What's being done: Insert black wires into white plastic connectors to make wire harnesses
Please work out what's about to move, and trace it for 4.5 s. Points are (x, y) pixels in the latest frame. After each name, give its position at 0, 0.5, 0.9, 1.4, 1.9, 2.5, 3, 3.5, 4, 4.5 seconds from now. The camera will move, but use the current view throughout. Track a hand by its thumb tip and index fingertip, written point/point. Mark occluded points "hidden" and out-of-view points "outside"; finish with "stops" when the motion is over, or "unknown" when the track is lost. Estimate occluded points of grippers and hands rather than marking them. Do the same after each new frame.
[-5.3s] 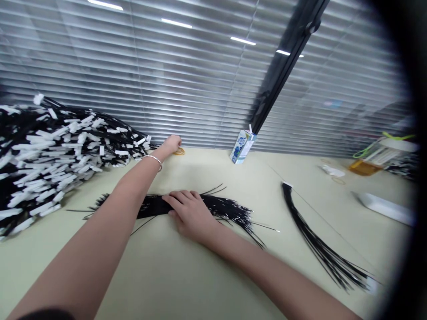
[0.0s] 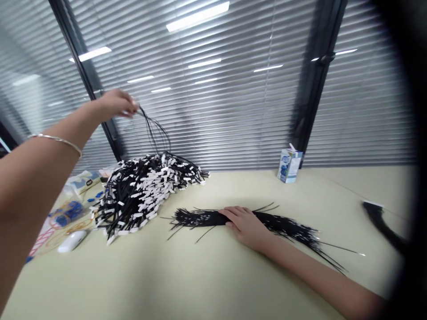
black wire harness with white connectors: (157, 130) (156, 140) (154, 150) (222, 297) (220, 294) (178, 277) (231, 292) (230, 287) (201, 255) (171, 297)
thin black wire: hidden hidden hidden hidden (207, 230) (211, 218) (219, 273) (222, 276) (169, 290) (162, 270)
right hand: (230, 222)/(219, 212) (230, 221)/(219, 211) (229, 221)/(219, 212) (229, 221)/(222, 210) (211, 227)/(202, 223) (179, 236)/(172, 236) (177, 298)/(172, 285) (180, 299)/(172, 298) (157, 280)/(151, 288) (164, 271)/(159, 279)

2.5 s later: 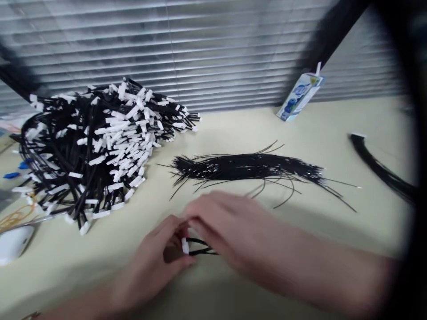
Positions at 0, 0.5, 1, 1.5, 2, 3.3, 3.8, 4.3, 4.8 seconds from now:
black wire harness with white connectors: (200, 248) (278, 257) (279, 253) (245, 235) (223, 303) (189, 292) stops
thin black wire: (262, 189) (267, 246) (273, 249) (214, 292) (193, 272) (192, 280) (191, 285) stops
left hand: (191, 253)/(190, 233) (192, 256)/(186, 249) (187, 248)/(183, 246) (183, 269)/(180, 264) (180, 281)/(180, 269) (182, 288)/(181, 270) (181, 289)/(174, 275) (180, 290)/(171, 278) (180, 290)/(170, 277)
right hand: (209, 224)/(196, 226) (221, 288)/(205, 271) (225, 287)/(211, 284) (191, 285)/(185, 296) (197, 273)/(196, 288) (207, 292)/(199, 291) (209, 288)/(204, 300) (209, 283)/(204, 300) (207, 285)/(200, 297)

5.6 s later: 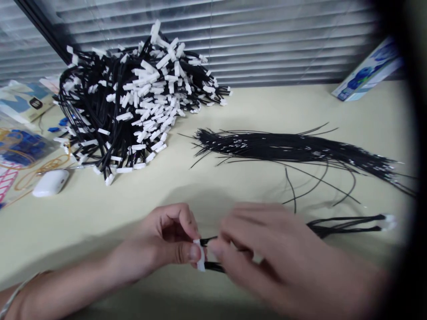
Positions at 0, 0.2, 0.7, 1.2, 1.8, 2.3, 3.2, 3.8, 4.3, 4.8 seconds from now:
black wire harness with white connectors: (213, 262) (279, 248) (280, 242) (238, 256) (233, 255) (230, 254) (256, 239) (253, 243) (209, 253) (249, 245)
thin black wire: hidden hidden (245, 160) (221, 232) (233, 230) (226, 229) (227, 234) (224, 234) (206, 239) (204, 238)
left hand: (202, 249)/(191, 238) (203, 239)/(191, 231) (202, 236)/(191, 228) (198, 233)/(190, 226) (196, 233)/(191, 224) (195, 234)/(192, 225) (200, 238)/(191, 228) (199, 238)/(189, 230) (201, 238)/(191, 229) (200, 242)/(189, 231)
right hand: (216, 234)/(227, 249) (236, 169)/(231, 168) (252, 148)/(244, 150) (240, 226)/(231, 242) (248, 227)/(233, 237) (244, 239)/(233, 240) (233, 236)/(225, 251) (233, 239)/(225, 257) (222, 241)/(218, 250) (222, 243)/(214, 253)

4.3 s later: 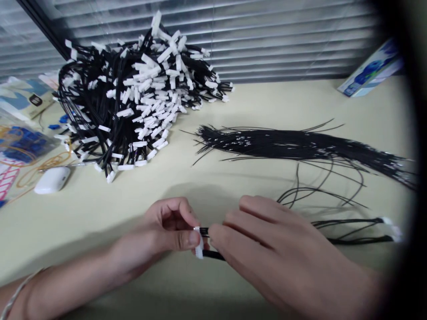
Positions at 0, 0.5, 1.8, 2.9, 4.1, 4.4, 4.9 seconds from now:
black wire harness with white connectors: (212, 251) (254, 243) (224, 241) (294, 212) (303, 215) (302, 216) (298, 217)
thin black wire: hidden hidden (254, 276) (214, 233) (223, 236) (208, 237) (218, 235)
left hand: (205, 236)/(194, 227) (203, 240)/(192, 229) (201, 227)/(194, 219) (200, 232)/(191, 224) (202, 238)/(192, 227) stops
right hand: (226, 240)/(222, 248) (226, 241)/(217, 251) (264, 250)/(215, 220) (232, 238)/(220, 238) (231, 242)/(220, 254) (234, 244)/(221, 253) (230, 260)/(221, 256)

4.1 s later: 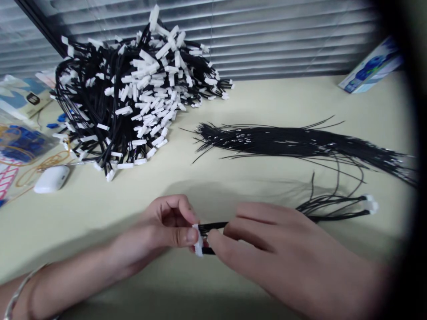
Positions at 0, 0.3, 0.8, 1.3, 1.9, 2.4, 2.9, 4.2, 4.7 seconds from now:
black wire harness with white connectors: (304, 212) (303, 213) (298, 213) (296, 214) (293, 214) (255, 224) (282, 212) (302, 210) (315, 213)
thin black wire: (223, 233) (208, 234) (218, 233) (208, 231) hidden hidden hidden hidden hidden
thin black wire: hidden hidden hidden hidden hidden hidden (238, 160) (222, 225) (216, 226)
left hand: (202, 235)/(192, 225) (203, 234)/(192, 226) (203, 237)/(196, 226) (204, 238)/(196, 226) (203, 230)/(194, 222) (198, 220)/(195, 215) (202, 213)/(204, 213) (200, 225)/(198, 212) (201, 226)/(197, 214)
right hand: (231, 239)/(220, 251) (234, 240)/(221, 250) (231, 256)/(221, 253) (231, 256)/(219, 249) (215, 255)/(205, 238) (235, 190)/(229, 192) (244, 158)/(238, 160) (249, 232)/(219, 235) (239, 226)/(231, 242)

